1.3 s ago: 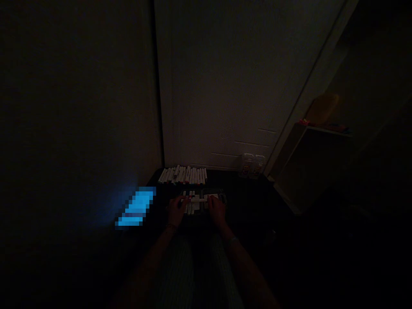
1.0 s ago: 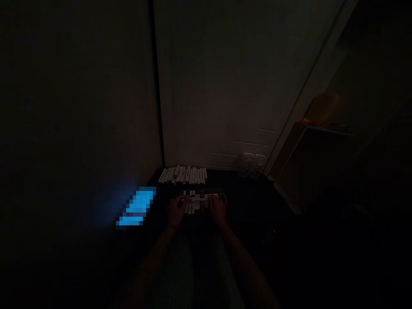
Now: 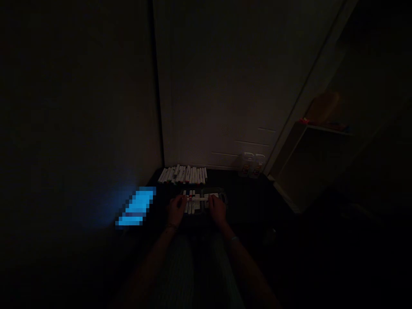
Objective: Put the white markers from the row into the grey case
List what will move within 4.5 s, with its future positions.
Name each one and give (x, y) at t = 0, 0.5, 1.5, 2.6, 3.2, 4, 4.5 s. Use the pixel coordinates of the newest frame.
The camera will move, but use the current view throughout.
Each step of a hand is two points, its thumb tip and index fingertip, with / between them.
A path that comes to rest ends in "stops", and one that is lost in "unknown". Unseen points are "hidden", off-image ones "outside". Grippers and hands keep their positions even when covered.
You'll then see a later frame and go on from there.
white marker: (198, 199) (198, 199) (196, 200) (195, 200) (190, 199) (197, 198) (196, 201)
left hand: (186, 199)/(186, 198) (186, 199)/(186, 198) (185, 199)/(185, 197) (182, 198)/(184, 197) (183, 198)/(183, 195) (189, 198)/(188, 192) (195, 204)/(189, 193)
right hand: (211, 198)/(210, 201) (211, 198)/(210, 201) (210, 197)/(209, 201) (205, 202)/(204, 197) (188, 201)/(190, 199) (200, 188)/(200, 180) (198, 193)/(198, 186)

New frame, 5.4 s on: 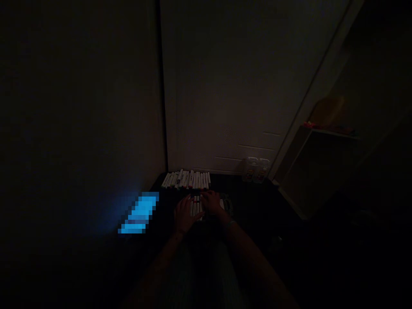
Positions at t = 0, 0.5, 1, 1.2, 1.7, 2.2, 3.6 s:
left hand: (202, 212)/(195, 198) (201, 212)/(195, 199) (201, 212)/(197, 200) (201, 213)/(201, 203) (202, 213)/(205, 208) (204, 214)/(206, 208) (200, 210)/(201, 202)

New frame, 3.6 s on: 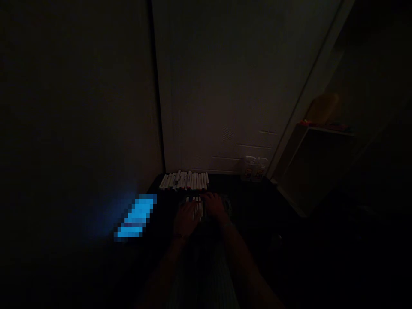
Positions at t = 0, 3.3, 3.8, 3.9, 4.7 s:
white marker: hidden hidden (202, 195) (202, 204) (210, 198)
right hand: (206, 201)/(202, 196) (206, 202)/(204, 198) (219, 185)/(211, 184) (214, 191)/(209, 188) (216, 192)/(213, 191)

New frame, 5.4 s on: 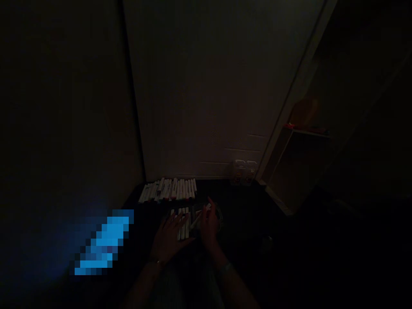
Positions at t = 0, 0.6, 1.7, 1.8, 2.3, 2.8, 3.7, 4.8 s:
right hand: (207, 211)/(211, 201) (206, 215)/(208, 205) (200, 216)/(203, 204) (200, 216)/(203, 204) (201, 215)/(200, 211) (200, 215)/(199, 214) stops

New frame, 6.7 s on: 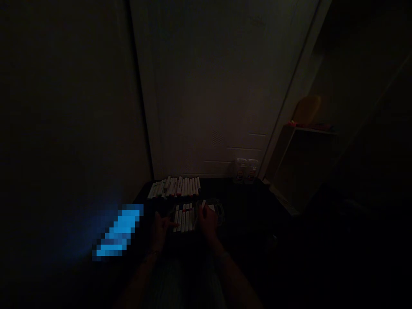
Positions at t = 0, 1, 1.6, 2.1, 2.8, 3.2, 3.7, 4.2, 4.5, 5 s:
left hand: (163, 214)/(174, 225) (172, 216)/(174, 223) (168, 216)/(170, 219) (166, 214)/(164, 212) (167, 215)/(167, 210) (167, 215)/(168, 212) stops

